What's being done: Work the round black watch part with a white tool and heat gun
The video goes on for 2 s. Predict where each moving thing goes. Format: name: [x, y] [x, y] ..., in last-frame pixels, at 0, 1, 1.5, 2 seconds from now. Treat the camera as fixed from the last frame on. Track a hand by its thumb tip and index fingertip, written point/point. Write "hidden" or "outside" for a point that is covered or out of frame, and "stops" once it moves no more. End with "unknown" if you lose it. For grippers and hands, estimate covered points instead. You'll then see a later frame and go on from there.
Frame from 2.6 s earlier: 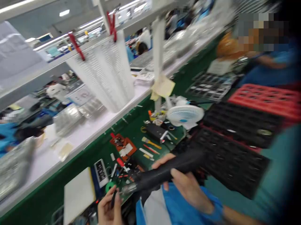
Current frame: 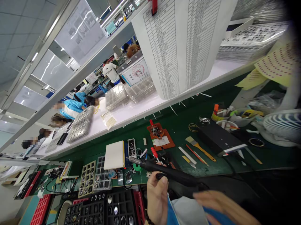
black heat gun: [172, 174] [265, 181] [255, 140] [252, 140]
round black watch part: [161, 177] [235, 192] [220, 192] [205, 188]
left hand: [164, 178]/[162, 172] [246, 191]/[232, 189] [228, 193]/[215, 191] [212, 188]/[202, 187]
right hand: [202, 215]/[194, 199] [278, 195]/[270, 178] [258, 146]/[259, 141] [261, 148]/[261, 144]

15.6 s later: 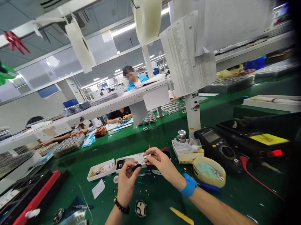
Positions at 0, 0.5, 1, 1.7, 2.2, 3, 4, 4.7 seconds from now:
round black watch part: [136, 167] [136, 174] [135, 175] [132, 174] [136, 176] [142, 186] [140, 183] [136, 186]
small flat white tool: [147, 157] [145, 166] [141, 168] [142, 167] [143, 165] [144, 169] [141, 171] [137, 178]
left hand: [139, 167]/[137, 166] [138, 173]/[136, 173] [139, 174]/[136, 175] [134, 171]/[134, 173] [136, 173]/[138, 171] [142, 180]/[144, 170] [140, 177]/[143, 172] [135, 172]/[136, 181]
right hand: [146, 156]/[146, 155] [146, 164]/[146, 161] [143, 165]/[142, 165] [144, 169]/[140, 163] [144, 162]/[141, 166] [142, 170]/[143, 167] [145, 173]/[139, 168] [142, 181]/[135, 175]

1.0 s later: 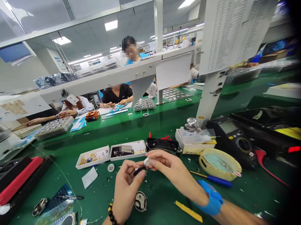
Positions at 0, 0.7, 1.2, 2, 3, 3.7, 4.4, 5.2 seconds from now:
round black watch part: [139, 171] [135, 168] [139, 171] [147, 183] [144, 180] [139, 183] stops
small flat white tool: [147, 162] [149, 161] [150, 158] [150, 162] [146, 166] [142, 176] [140, 178] [142, 175]
left hand: [144, 170]/[139, 170] [138, 166]/[137, 167] [141, 168]/[141, 164] [149, 177]/[147, 162] [145, 173]/[147, 165] [138, 165]/[138, 176] stops
right hand: [150, 159]/[147, 157] [151, 164]/[145, 156] [152, 154]/[146, 159] [148, 164]/[149, 160] [151, 168]/[144, 162] [148, 179]/[140, 171] [148, 181]/[140, 174] [150, 179]/[140, 173]

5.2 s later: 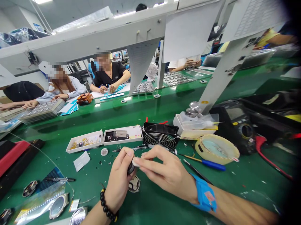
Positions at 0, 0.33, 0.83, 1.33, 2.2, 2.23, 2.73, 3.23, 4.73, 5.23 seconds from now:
round black watch part: [131, 167] [131, 165] [131, 168] [132, 168] [130, 165] [130, 165] [129, 167] [130, 169] [137, 157] [138, 158]
small flat white tool: [136, 162] [142, 153] [138, 161] [137, 163] [135, 160] [135, 161] [134, 166] hidden [144, 145] [146, 151]
left hand: [133, 149]/[132, 161] [131, 149]/[131, 162] [132, 150]/[130, 160] [133, 150]/[131, 160] [131, 149]/[130, 158] [131, 149]/[130, 158] [131, 149]/[130, 160] [133, 151]/[132, 160] [142, 156]/[138, 154] [140, 159]/[138, 158]
right hand: [145, 165]/[135, 160] [149, 156]/[141, 149] [143, 164]/[137, 159] [143, 164]/[136, 160] [141, 167]/[134, 163] [142, 166]/[134, 163] [141, 166]/[132, 164] unknown

